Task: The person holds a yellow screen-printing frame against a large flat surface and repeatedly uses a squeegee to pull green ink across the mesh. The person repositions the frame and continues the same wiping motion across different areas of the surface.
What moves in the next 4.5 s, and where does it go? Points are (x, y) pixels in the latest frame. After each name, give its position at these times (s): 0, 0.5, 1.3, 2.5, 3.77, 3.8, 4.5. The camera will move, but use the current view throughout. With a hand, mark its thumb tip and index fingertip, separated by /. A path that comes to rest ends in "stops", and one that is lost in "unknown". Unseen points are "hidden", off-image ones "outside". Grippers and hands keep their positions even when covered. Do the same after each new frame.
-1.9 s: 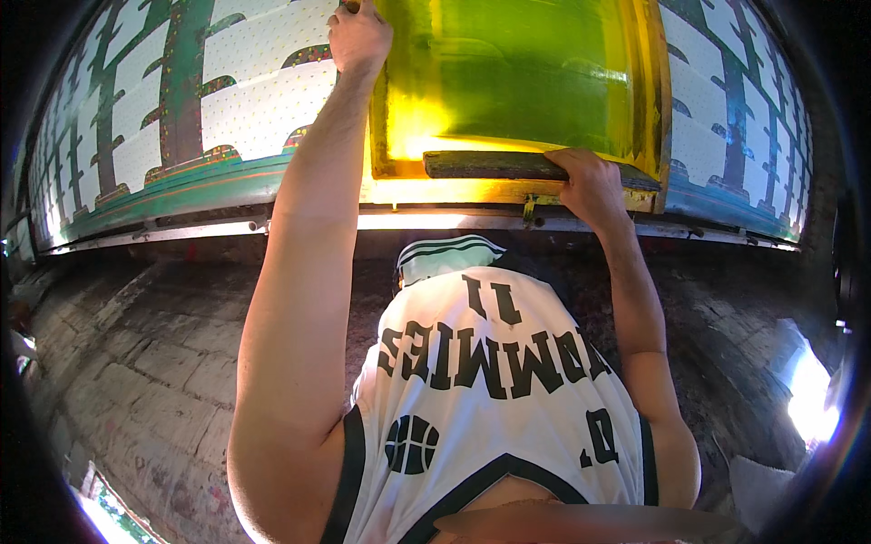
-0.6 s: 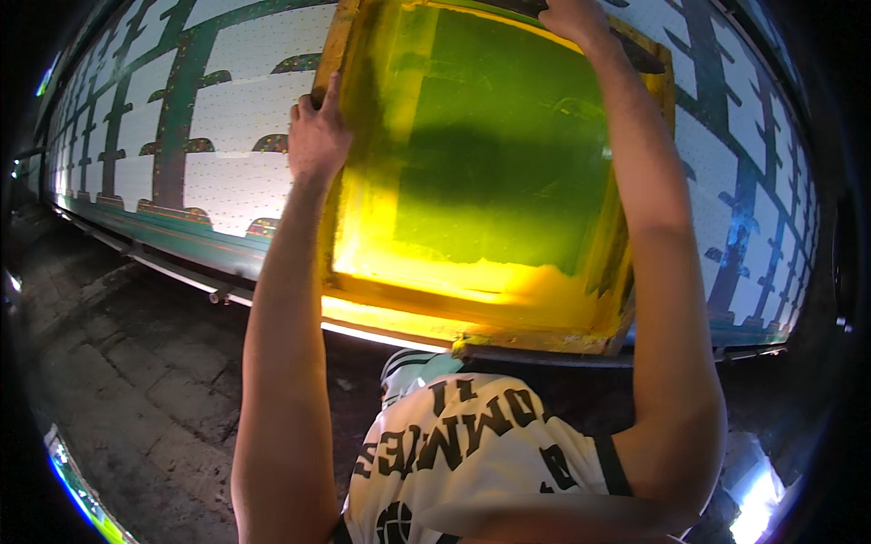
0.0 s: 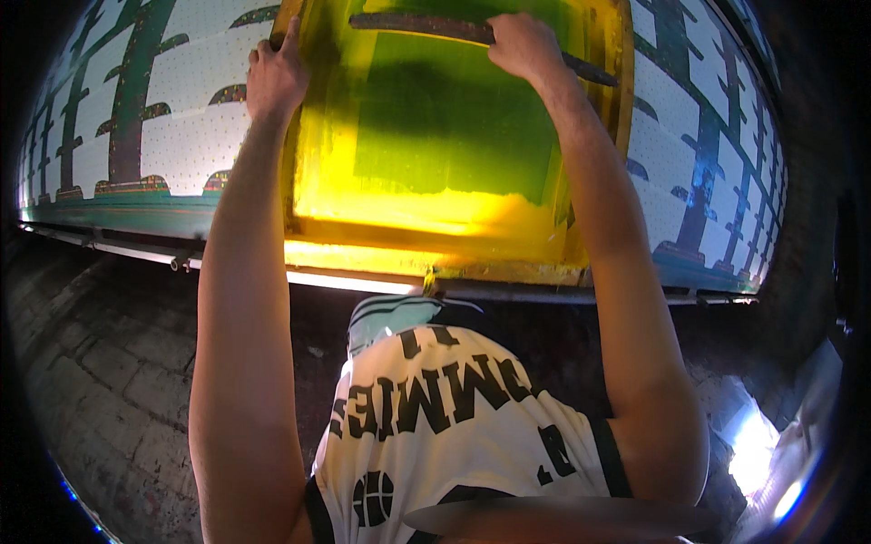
yellow screen-printing frame: (452, 102) (450, 110) (453, 110) (545, 107) (655, 171) (624, 152) (634, 172)
dark wooden squeegee: (490, 35) (450, 218) (439, 249) (517, 258) (628, 269) (628, 269) (635, 259)
left hand: (292, 55)/(295, 20) (300, 47)/(294, 27) (290, 42)/(286, 15) (324, 24)/outside (555, 90)/(550, 60) (555, 90)/(550, 60) (571, 91)/(568, 61)
right hand: (494, 52)/(497, 43) (470, 229)/(455, 200) (502, 245)/(516, 205) (639, 206)/(653, 192) (682, 246)/(698, 230) (677, 252)/(691, 234) (650, 266)/(649, 249)

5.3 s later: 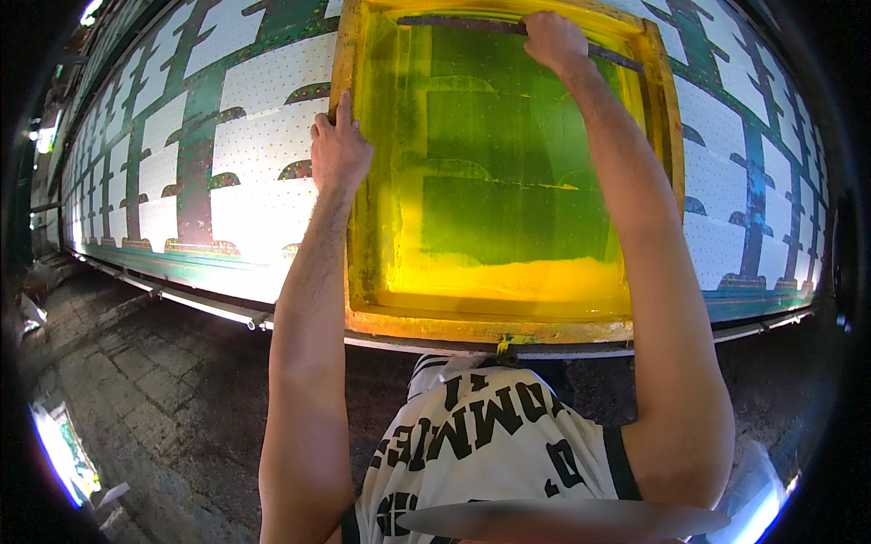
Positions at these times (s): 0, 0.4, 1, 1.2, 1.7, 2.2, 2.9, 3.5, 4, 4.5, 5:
yellow screen-printing frame: (504, 160) (504, 165) (510, 163) (513, 158) (510, 173) (510, 166) (526, 180) (544, 164) (664, 189) (709, 206) (709, 210)
dark wooden squeegee: (525, 30) (522, 40) (538, 31) (543, 86) (530, 282) (527, 290) (513, 308) (509, 317) (645, 307) (691, 310) (691, 309)
left hand: (355, 126)/(343, 95) (350, 128)/(338, 97) (350, 127)/(339, 97) (351, 123)/(342, 93) (357, 114)/(345, 83) (352, 111)/(341, 83) (335, 116)/(326, 88) (325, 117)/(315, 92) (490, 92)/(481, 59) (601, 127)/(596, 94) (603, 133)/(593, 101)
right hand: (534, 41)/(530, 30) (531, 48)/(529, 39) (552, 41)/(554, 37) (554, 95)/(555, 84) (549, 291)/(538, 270) (539, 305)/(537, 290) (645, 243)/(667, 221) (669, 250)/(684, 229) (738, 249)/(749, 230) (752, 260)/(759, 244) (756, 260)/(765, 246)

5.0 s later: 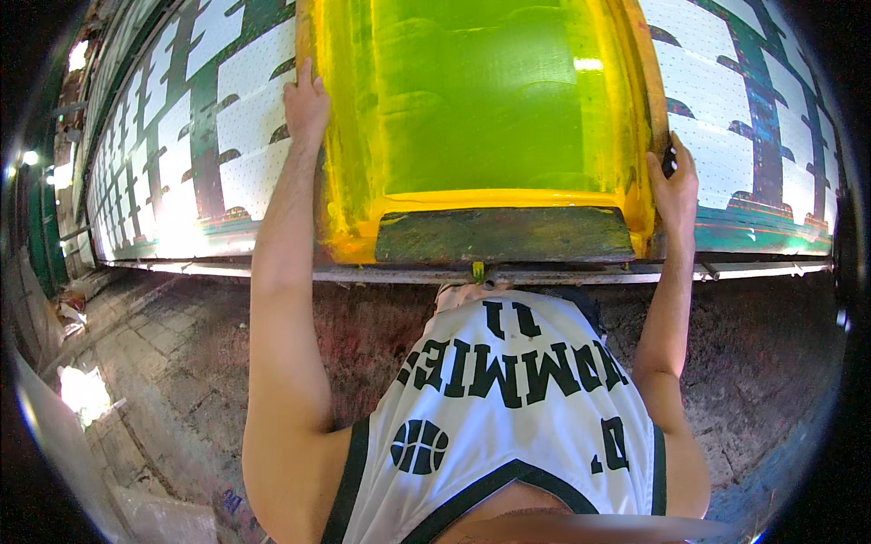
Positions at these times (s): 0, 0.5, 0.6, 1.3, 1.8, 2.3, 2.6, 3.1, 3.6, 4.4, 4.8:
dark wooden squeegee: (504, 234) (494, 233) (496, 230) (497, 67) outside outside outside (452, 54) (492, 208) (494, 236) (492, 233)
left hand: (319, 80)/(305, 61) (327, 74)/(314, 56) (329, 72)/(316, 54) (330, 81)/(319, 55) (323, 86)/(312, 59) (319, 79)/(311, 59) (319, 79)/(310, 59) (312, 69)/(308, 59) (332, 64)/(310, 52) (320, 72)/(304, 58) (315, 74)/(298, 59)
right hand: (651, 155)/(672, 133) (511, 258)/(492, 224) (515, 249)/(493, 217) (514, 79)/(493, 59) outside outside outside (455, 60)/(452, 56) (496, 213)/(489, 202) (493, 256)/(486, 225) (641, 163)/(668, 141)

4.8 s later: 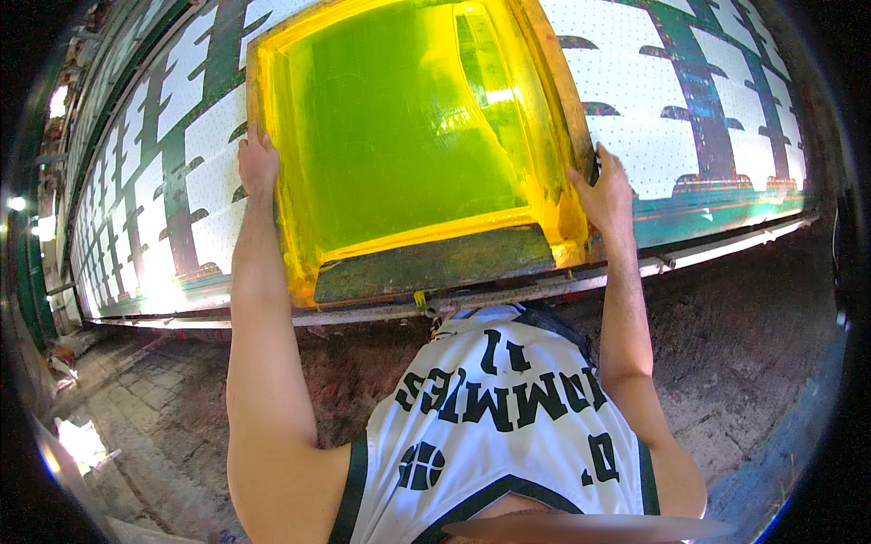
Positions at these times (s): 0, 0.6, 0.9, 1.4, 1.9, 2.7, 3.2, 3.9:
yellow screen-printing frame: (411, 136) (421, 114) (463, 109) (599, 99) (630, 110) (609, 123) (614, 98) (608, 111)
dark wooden squeegee: (433, 265) (430, 270) (461, 264) (623, 231) (647, 230) (661, 226) (650, 199) outside
left hand: (266, 135)/(251, 122) (261, 142)/(247, 129) (268, 128)/(254, 112) (407, 76)/(390, 53) (459, 73)/(440, 50) (483, 68)/(460, 49) (490, 65)/(468, 43) (483, 73)/(464, 49)
right hand: (570, 172)/(594, 144) (580, 175)/(595, 153) (619, 162)/(632, 144) (710, 161)/(716, 142) (720, 169)/(724, 153) (681, 240)/(671, 215) (668, 208)/(658, 181) (585, 0)/outside

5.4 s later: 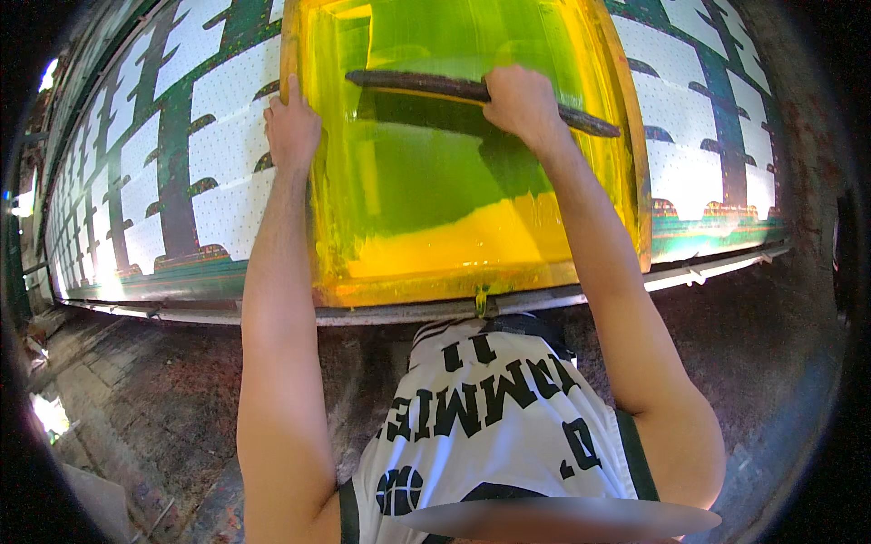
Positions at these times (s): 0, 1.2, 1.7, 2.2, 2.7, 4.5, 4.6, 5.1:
yellow screen-printing frame: (463, 129) (469, 130) (478, 124) (479, 112) (512, 103) (651, 116) (655, 117) (661, 119)
dark wooden squeegee: (487, 94) (489, 265) (486, 265) (485, 267) (502, 267) (696, 243) (695, 243) (689, 230)
left hand: (305, 101)/(291, 79) (306, 95)/(292, 73) (298, 99)/(285, 78) (291, 103)/(277, 82) (298, 95)/(282, 69) (554, 83)/(538, 50) (556, 84)/(540, 51) (577, 78)/(558, 53)
right hand: (492, 105)/(499, 96) (521, 288)/(514, 245) (620, 209)/(640, 182) (615, 215)/(631, 180) (653, 214)/(667, 171) (710, 251)/(708, 223) (708, 253)/(705, 227) (697, 243)/(693, 220)

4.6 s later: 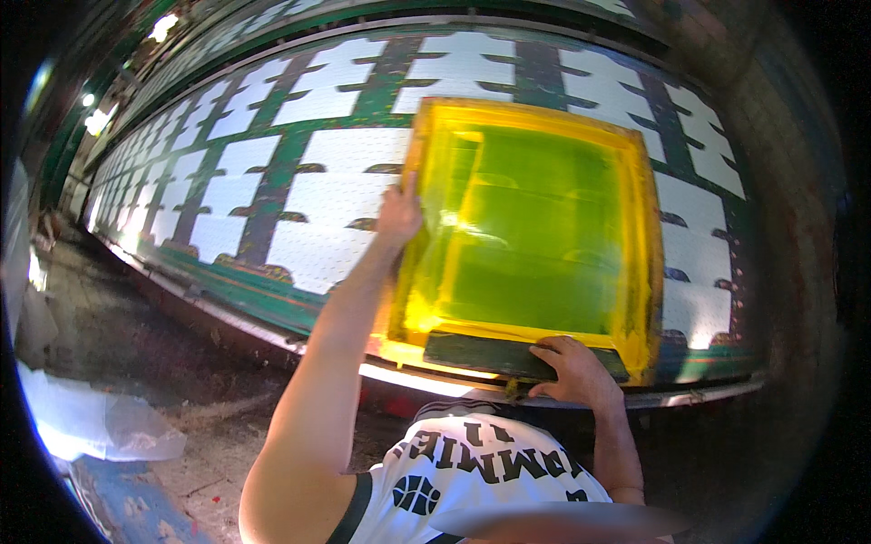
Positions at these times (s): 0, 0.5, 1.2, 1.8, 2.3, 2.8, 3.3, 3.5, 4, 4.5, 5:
yellow screen-printing frame: (533, 234) (516, 231) (518, 233) (525, 240) (524, 253) (528, 240) (525, 243) (529, 240) (532, 240) (540, 244) (544, 245)
dark wooden squeegee: (525, 359) (535, 349) (545, 201) (547, 127) (542, 147) (538, 288) (532, 326) (529, 337) (519, 353) (518, 357) (519, 360)
right hand: (547, 375)/(545, 344) (547, 366)/(541, 338) (548, 210)/(549, 197) (547, 131)/(549, 124) (542, 149)/(544, 142) (548, 302)/(546, 285) (546, 342)/(539, 322) (543, 351)/(537, 332) (596, 350)/(606, 323) (631, 325)/(653, 302) (633, 329)/(650, 296)

